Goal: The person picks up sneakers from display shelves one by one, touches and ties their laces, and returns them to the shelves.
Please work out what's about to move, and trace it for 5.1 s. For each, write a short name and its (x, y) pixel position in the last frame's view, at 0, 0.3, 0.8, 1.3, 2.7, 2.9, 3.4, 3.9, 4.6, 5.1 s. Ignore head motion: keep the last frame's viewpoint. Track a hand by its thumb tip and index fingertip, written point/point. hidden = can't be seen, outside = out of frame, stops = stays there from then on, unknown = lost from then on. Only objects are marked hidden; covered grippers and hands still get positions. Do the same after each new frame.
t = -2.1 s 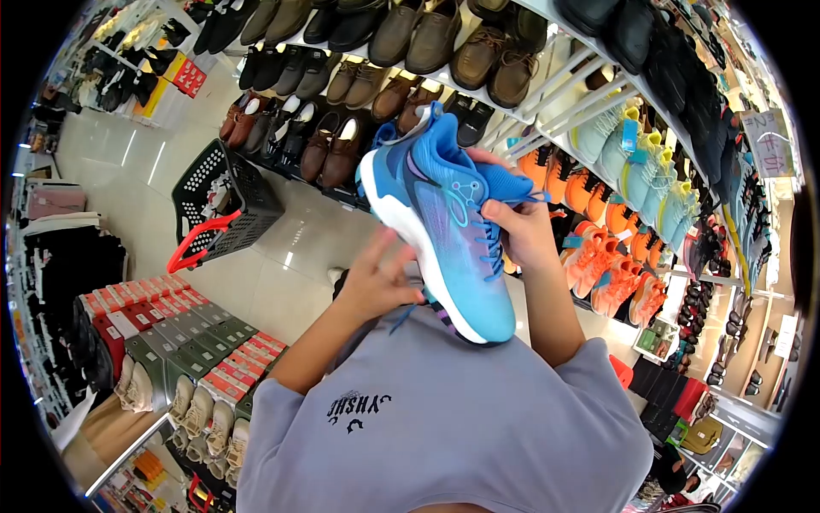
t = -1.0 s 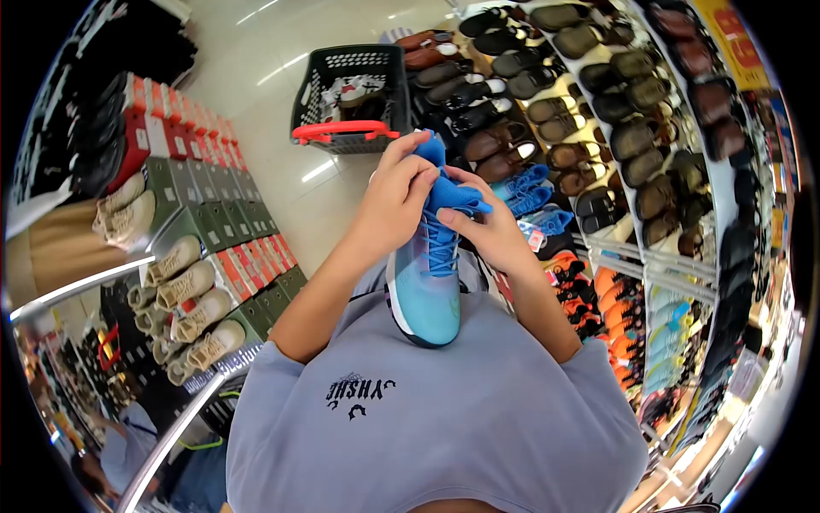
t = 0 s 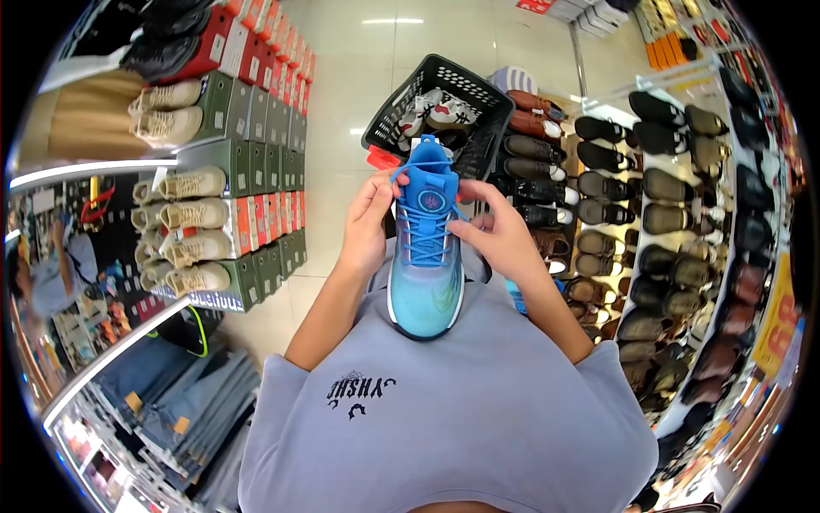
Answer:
blue and turquoise sneaker: (427, 244) (374, 197) (225, 116) (236, 46) outside outside outside outside outside (690, 19)
left hand: (383, 178)/(395, 193) (333, 144)/(346, 155) (216, 86)/(229, 95) (244, 22)/(255, 27) outside outside outside outside outside (699, 32)/(697, 34)
right hand: (450, 222)/(460, 192) (415, 174)/(423, 172) (244, 113)/(250, 106) (272, 18)/(255, 11) outside outside outside outside outside (703, 41)/(700, 40)

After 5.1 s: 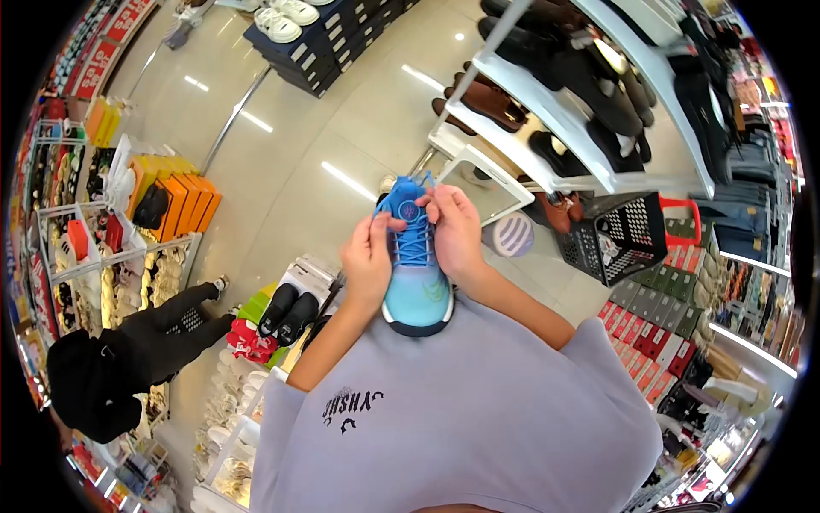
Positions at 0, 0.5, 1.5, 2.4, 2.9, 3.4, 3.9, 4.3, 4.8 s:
blue and turquoise sneaker: (414, 258) (359, 131) (269, 50) (298, 105) (440, 266) (514, 345) (597, 369) (641, 377) (683, 382)
left hand: (380, 217)/(388, 213) (352, 90)/(352, 81) (277, 29)/(287, 15) (348, 73)/(348, 80) (494, 229)/(483, 229) (554, 316)/(541, 313) (621, 350)/(611, 348) (649, 371)/(649, 366) (692, 360)/(686, 365)
right hand: (440, 187)/(429, 192) (345, 103)/(344, 102) (298, 33)/(303, 30) (328, 90)/(352, 88) (473, 257)/(472, 259) (545, 394)/(558, 378) (614, 373)/(613, 368) (646, 390)/(645, 386) (685, 387)/(684, 385)

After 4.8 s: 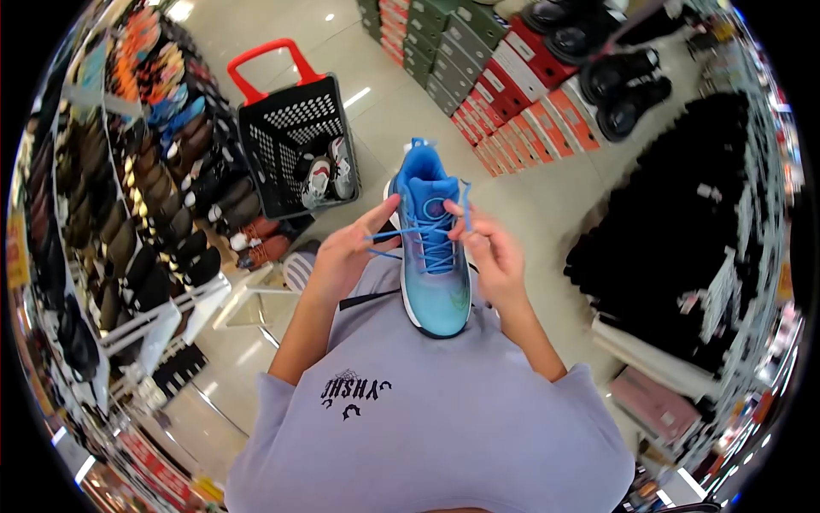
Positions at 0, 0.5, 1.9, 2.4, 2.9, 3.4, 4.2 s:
blue and turquoise sneaker: (430, 246) (399, 25) outside outside outside outside outside
left hand: (358, 221)/(388, 221) (323, 23)/(337, 30) outside outside outside/(165, 1) (146, 6)/(145, 9) (145, 11)/(148, 12)
right hand: (468, 225)/(458, 226) (454, 7)/(447, 6) outside outside outside (151, 2)/(148, 5) outside

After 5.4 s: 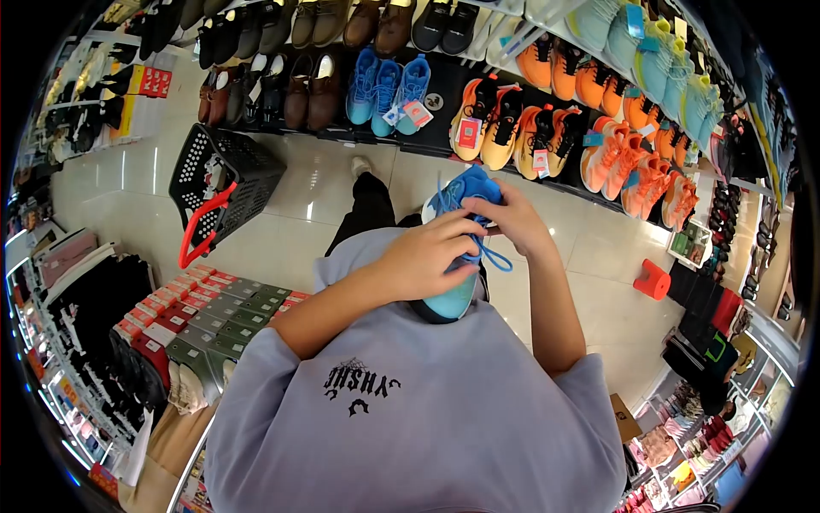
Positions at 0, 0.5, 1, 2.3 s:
blue and turquoise sneaker: (461, 231) (394, 134) (363, 127) (446, 102)
left hand: (469, 270)/(465, 254) (378, 144)/(388, 134) (374, 101)/(381, 91) (348, 215)/(337, 222)
right hand: (471, 198)/(471, 190) (430, 105)/(434, 111) (397, 83)/(408, 88) (453, 92)/(458, 84)

